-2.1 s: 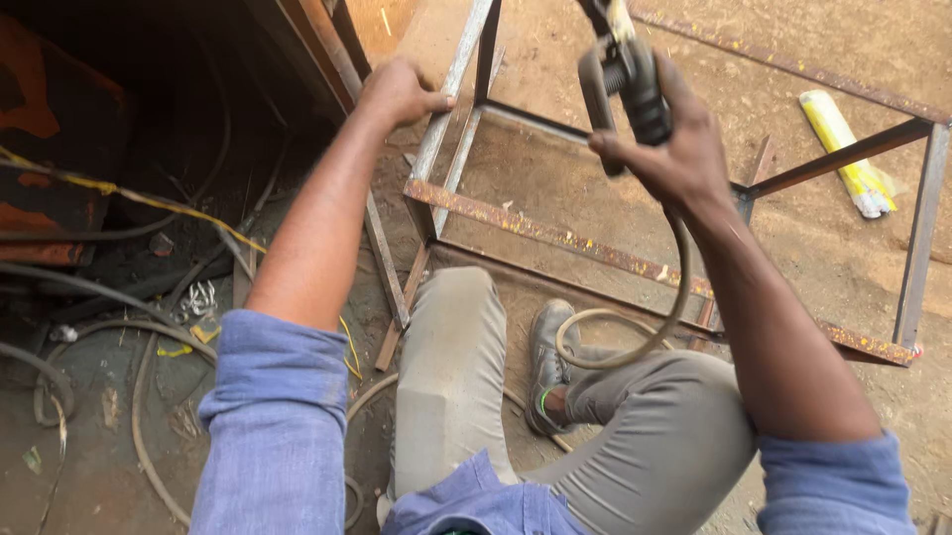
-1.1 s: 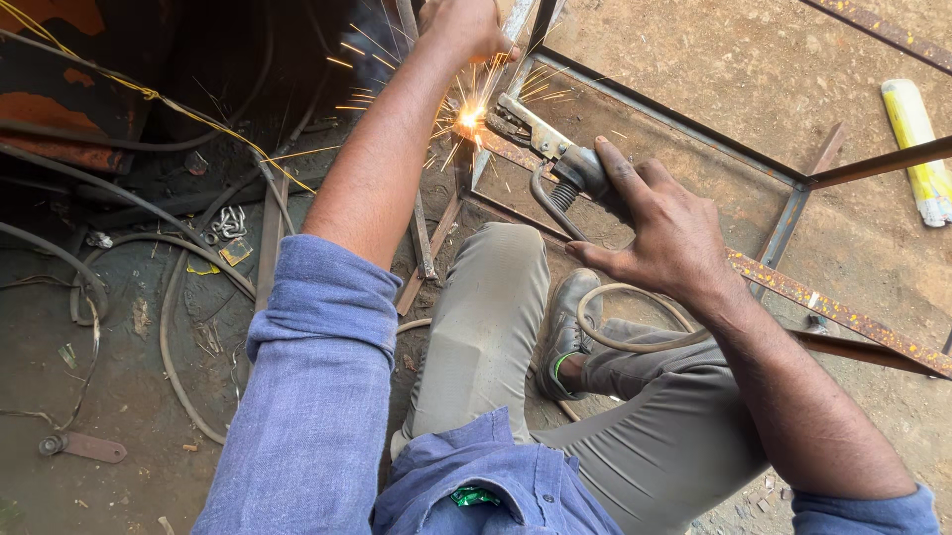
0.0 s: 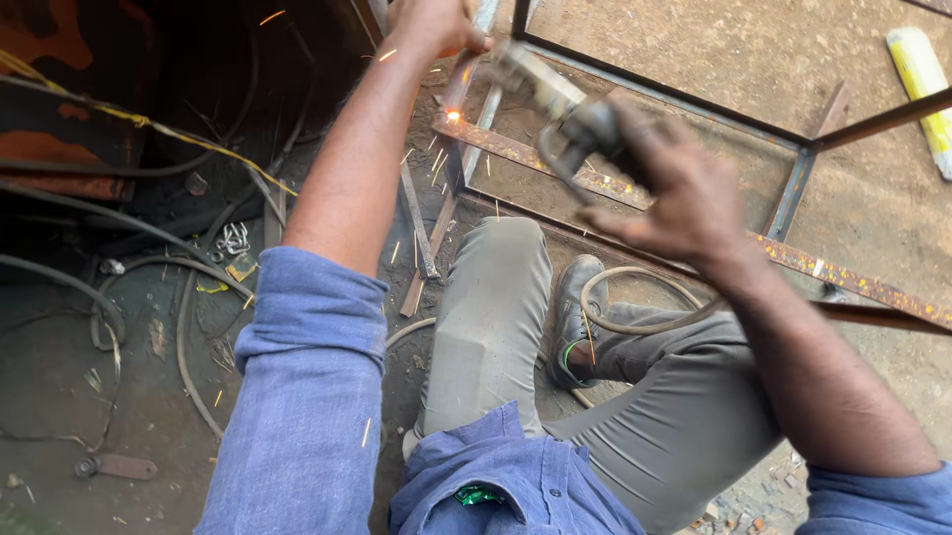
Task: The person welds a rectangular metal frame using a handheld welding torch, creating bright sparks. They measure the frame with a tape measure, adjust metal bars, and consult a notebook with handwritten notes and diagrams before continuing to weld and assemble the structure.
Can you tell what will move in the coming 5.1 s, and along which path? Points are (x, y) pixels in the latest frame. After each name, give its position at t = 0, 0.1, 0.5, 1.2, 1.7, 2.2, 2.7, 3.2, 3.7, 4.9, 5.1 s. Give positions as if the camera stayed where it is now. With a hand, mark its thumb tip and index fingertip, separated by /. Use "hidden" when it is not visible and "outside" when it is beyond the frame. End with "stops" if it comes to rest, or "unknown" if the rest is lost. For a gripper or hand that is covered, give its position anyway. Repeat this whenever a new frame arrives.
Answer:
welding electrode holder with cable: (580, 122) (679, 79) outside outside outside outside outside (929, 394) (902, 381) (899, 379) (908, 396)
left hand: (489, 47)/(459, 22) (488, 44)/(456, 13) outside (720, 210)/(717, 184) (717, 201)/(714, 175) (782, 180)/(828, 110) (787, 212)/(817, 152) (805, 218)/(805, 185) (791, 223)/(788, 191) (787, 224)/(787, 194) (784, 213)/(809, 176)
right hand: (586, 218)/(621, 95) (655, 188)/(726, 58) outside outside outside outside outside (843, 383)/outside (830, 379)/(940, 417) (825, 376)/(933, 411) (851, 390)/(873, 401)

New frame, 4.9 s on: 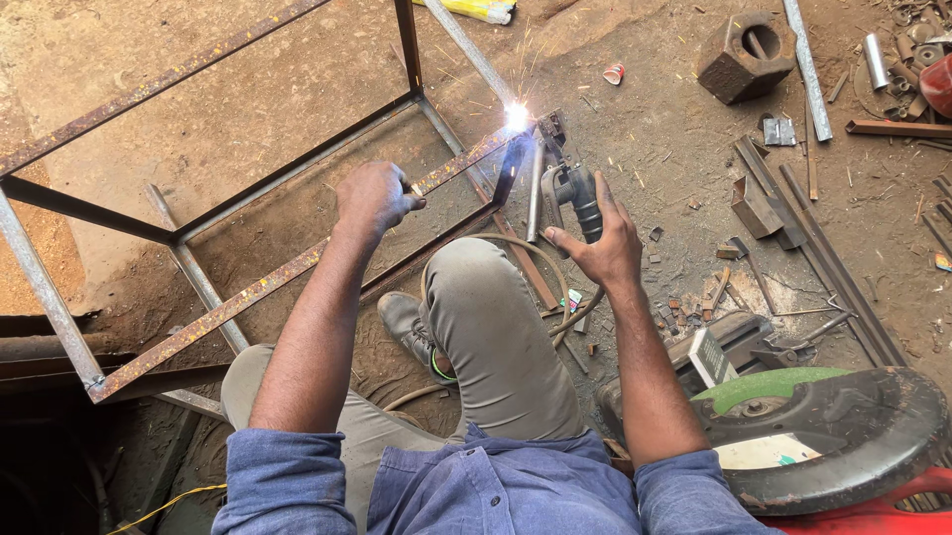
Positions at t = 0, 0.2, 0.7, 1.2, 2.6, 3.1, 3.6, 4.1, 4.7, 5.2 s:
welding electrode holder with cable: (571, 186) (591, 182) (611, 252) (533, 255) stops
rectangular angle-iron frame: (283, 181) (283, 181) (283, 181) (283, 181) (109, 139) (96, 11) outside (55, 44) (168, 106) (193, 123)
blue and white tape measure: hidden hidden (308, 336) (336, 395) (207, 496) (308, 428) (118, 482) (39, 293) hidden hidden
left hand: (425, 210)/(405, 199) (413, 210)/(393, 185) (344, 320)/(328, 300) (365, 387)/(356, 358) (166, 463)/(185, 461) (271, 389)/(283, 390) (112, 407)/(139, 405) (92, 258)/(5, 238) (139, 279)/(128, 288) (132, 276)/(123, 284)
right hand: (550, 232)/(603, 174) (568, 219)/(593, 200) (603, 268)/(626, 250) (601, 168)/(605, 144) (296, 50)/(299, 59) outside (133, 174)/(162, 172) (90, 275)/(109, 276) (368, 101)/(378, 102) (382, 124)/(394, 124)

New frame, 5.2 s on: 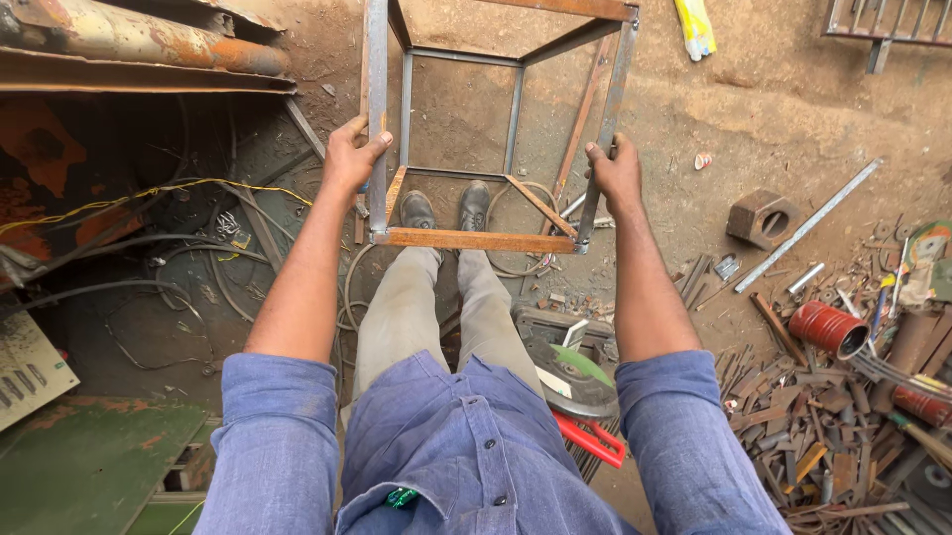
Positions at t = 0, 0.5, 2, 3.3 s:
left hand: (388, 141)/(375, 118) (396, 148)/(382, 123) (396, 128)/(380, 126) (380, 175)/(387, 176)
right hand: (589, 146)/(597, 147) (589, 161)/(597, 161) (589, 157)/(605, 157) (535, 218)/(549, 193)

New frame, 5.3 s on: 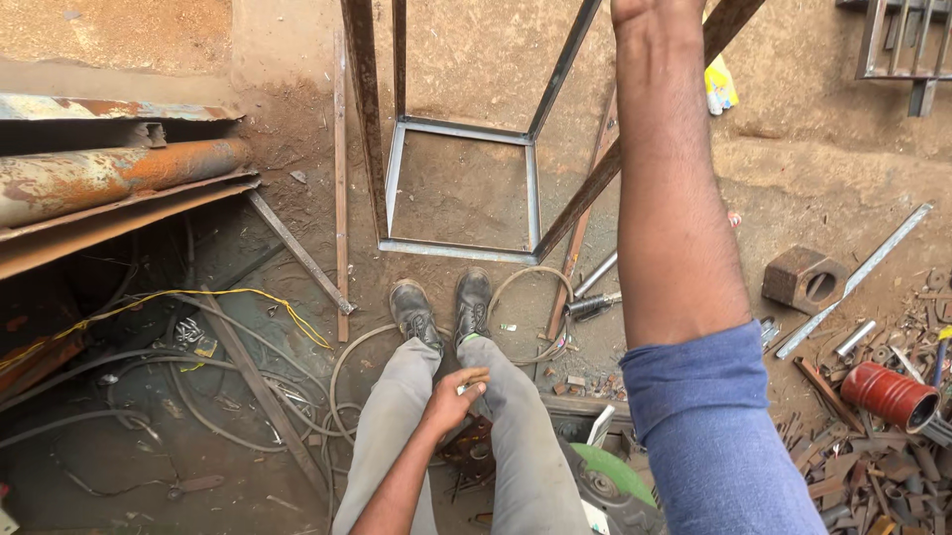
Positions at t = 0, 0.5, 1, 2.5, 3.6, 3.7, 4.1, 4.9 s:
blue and white tape measure: (467, 388) (472, 381) (450, 388) (523, 427) outside (740, 532) (731, 516) (701, 470)
left hand: (482, 387)/(485, 370) (487, 381)/(491, 367) (469, 383)/(463, 388) (518, 442)/(515, 403) (431, 141)/(447, 142) (450, 134)/(456, 141) (449, 125)/(447, 126) (431, 121)/(425, 116)

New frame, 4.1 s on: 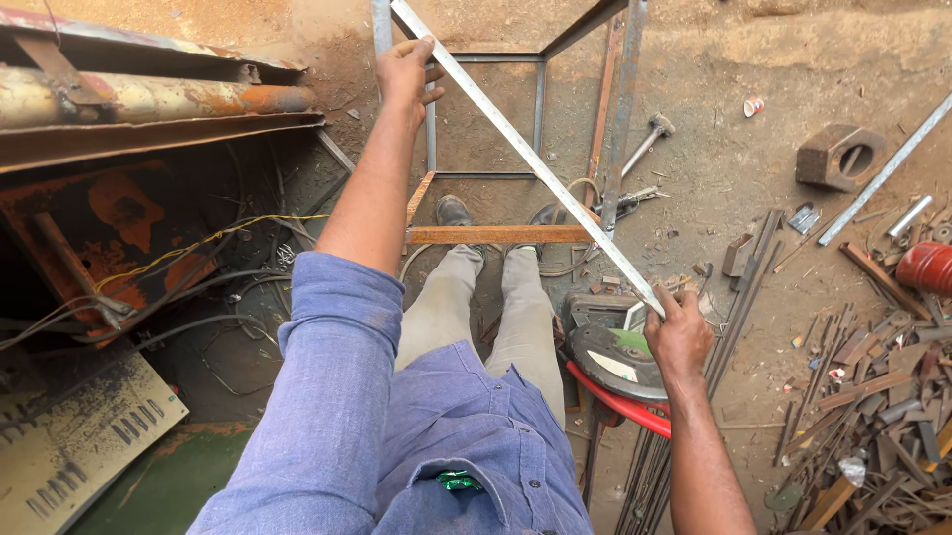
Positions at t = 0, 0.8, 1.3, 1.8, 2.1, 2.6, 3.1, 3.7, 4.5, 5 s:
blue and white tape measure: (663, 312) (653, 295) (660, 296) (620, 304) (473, 269) (311, 277) (312, 269) (312, 264) (340, 264) (322, 292)
left hand: (429, 42)/(430, 45) (417, 42)/(415, 42) (424, 46)/(418, 45) (557, 270)/(559, 264) (472, 252)/(478, 253) (329, 266)/(325, 262) (324, 259)/(321, 256) (324, 256)/(321, 251) (344, 256)/(340, 255) (341, 275)/(321, 269)
right hand: (649, 311)/(657, 289) (638, 301)/(641, 282) (641, 302)/(645, 284) (606, 301)/(613, 280) (478, 282)/(493, 243) (535, 113)/(529, 104) (511, 83)/(499, 91) (512, 79)/(502, 84) (524, 72)/(513, 82) (490, 122)/(479, 127)

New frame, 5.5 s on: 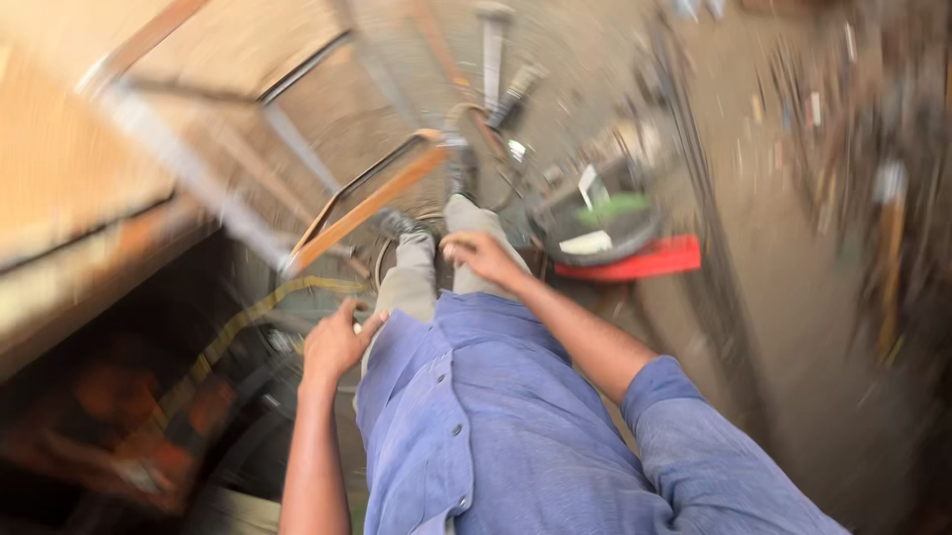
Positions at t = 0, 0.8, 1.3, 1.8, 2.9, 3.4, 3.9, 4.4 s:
blue and white tape measure: (357, 327) (479, 263) (470, 287) (465, 296) hidden hidden hidden hidden
green hardcover notebook: (592, 186) (592, 186) (592, 186) (619, 214) (634, 223) (643, 229) (623, 235) (577, 212)
left hand: (389, 318)/(360, 305) (492, 271)/(486, 262) (485, 291)/(475, 287) (482, 298)/(471, 296) (594, 323)/(593, 314) (598, 344)/(576, 295) (590, 339)/(585, 312) (548, 317)/(544, 308)
right hand: (450, 252)/(443, 247) (563, 239)/(560, 242) (615, 233)/(586, 234) (619, 221)/(610, 216) (657, 265)/(627, 233) (635, 206)/(593, 195) (632, 210)/(583, 212) (640, 206)/(592, 201)

